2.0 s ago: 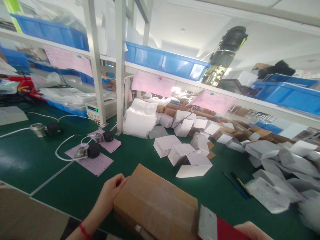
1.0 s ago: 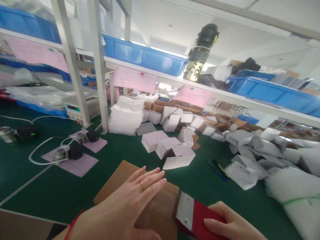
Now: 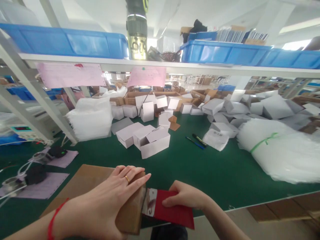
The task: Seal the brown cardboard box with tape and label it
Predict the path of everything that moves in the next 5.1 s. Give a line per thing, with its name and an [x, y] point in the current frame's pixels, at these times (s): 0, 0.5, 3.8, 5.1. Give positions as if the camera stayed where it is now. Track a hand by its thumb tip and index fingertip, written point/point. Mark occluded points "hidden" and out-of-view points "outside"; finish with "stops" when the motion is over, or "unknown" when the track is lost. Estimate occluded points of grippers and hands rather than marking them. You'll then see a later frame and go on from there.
brown cardboard box: [100, 197] [146, 186] [65, 219] [94, 202]
red tape dispenser: [167, 207] [199, 180] [79, 190] hidden
left hand: [119, 238]/[149, 177] [130, 212]/[137, 154] outside/[14, 190] outside/[97, 177]
right hand: [163, 206]/[172, 210] [186, 177]/[201, 182] [61, 192]/[81, 188] unknown

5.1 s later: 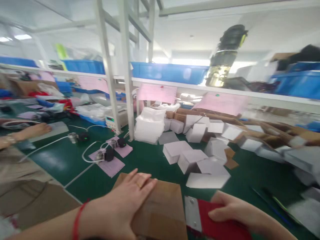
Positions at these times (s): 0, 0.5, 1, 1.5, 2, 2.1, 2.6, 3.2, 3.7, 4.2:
brown cardboard box: [153, 208] [161, 211] [171, 215] [162, 207] [162, 204] [166, 208] [170, 212] [147, 213] [143, 204] [140, 202]
red tape dispenser: hidden hidden [189, 195] [244, 212] [238, 222] [235, 222] [235, 212] [151, 200] [238, 225] [232, 221]

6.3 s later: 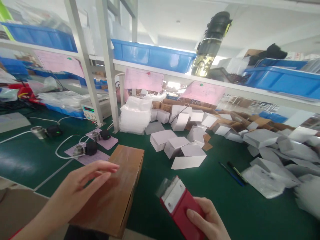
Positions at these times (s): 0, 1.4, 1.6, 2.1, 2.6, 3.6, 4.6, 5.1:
brown cardboard box: [114, 193] [114, 193] [118, 180] [117, 180] [126, 182] [123, 196] [124, 199] [121, 199]
red tape dispenser: [184, 210] [161, 165] [160, 168] [159, 170] [167, 175] [153, 171] [182, 208] [180, 207]
right hand: [185, 205]/[181, 199] [158, 161]/[159, 168] [156, 162]/[157, 171] [157, 165]/[158, 173] [165, 171]/[167, 180] [146, 166]/[155, 172] [175, 202]/[182, 209] [176, 201]/[181, 213]

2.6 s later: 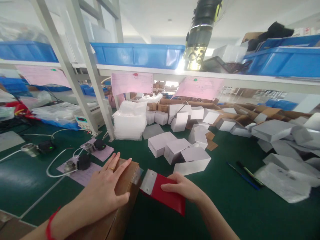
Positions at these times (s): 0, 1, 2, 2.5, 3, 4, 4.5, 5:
brown cardboard box: [118, 203] [113, 223] [116, 225] [110, 227] [114, 227] [124, 227] [125, 220] hidden
red tape dispenser: [163, 191] [146, 190] [183, 237] [181, 234] [180, 233] outside [186, 230] [150, 182]
left hand: [125, 192]/[128, 160] [104, 201]/[114, 177] [110, 196]/[119, 176] outside/[148, 204] [111, 194]/[115, 194] [113, 194]/[123, 189] [114, 191]/[123, 188] unknown
right hand: [160, 187]/[165, 196] [136, 185]/[147, 191] [172, 231]/[184, 236] [175, 229]/[184, 239] [176, 229]/[180, 239] [207, 238]/[212, 237] [180, 223]/[187, 229] [141, 178]/[150, 180]

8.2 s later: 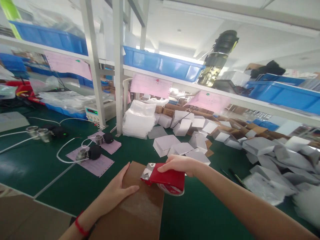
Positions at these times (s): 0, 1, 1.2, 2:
brown cardboard box: [135, 207] [132, 203] [134, 202] [124, 203]
red tape dispenser: [164, 177] [188, 206] [188, 206] [153, 168]
left hand: [137, 183]/[128, 161] [133, 176]/[132, 177] [134, 175]/[138, 178] [132, 188]/[134, 154]
right hand: [157, 171]/[163, 174] [181, 201]/[187, 205] [179, 200]/[186, 204] [145, 162]/[149, 162]

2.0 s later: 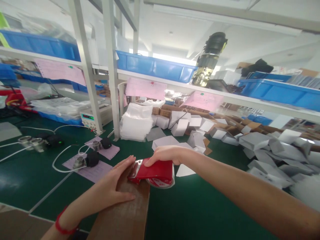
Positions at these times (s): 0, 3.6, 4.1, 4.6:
brown cardboard box: [125, 210] [121, 221] [124, 219] [135, 215]
red tape dispenser: [153, 171] hidden hidden outside
left hand: [133, 194]/[133, 158] [86, 213]/[62, 239] [94, 229]/[90, 213] [130, 212]/[139, 187]

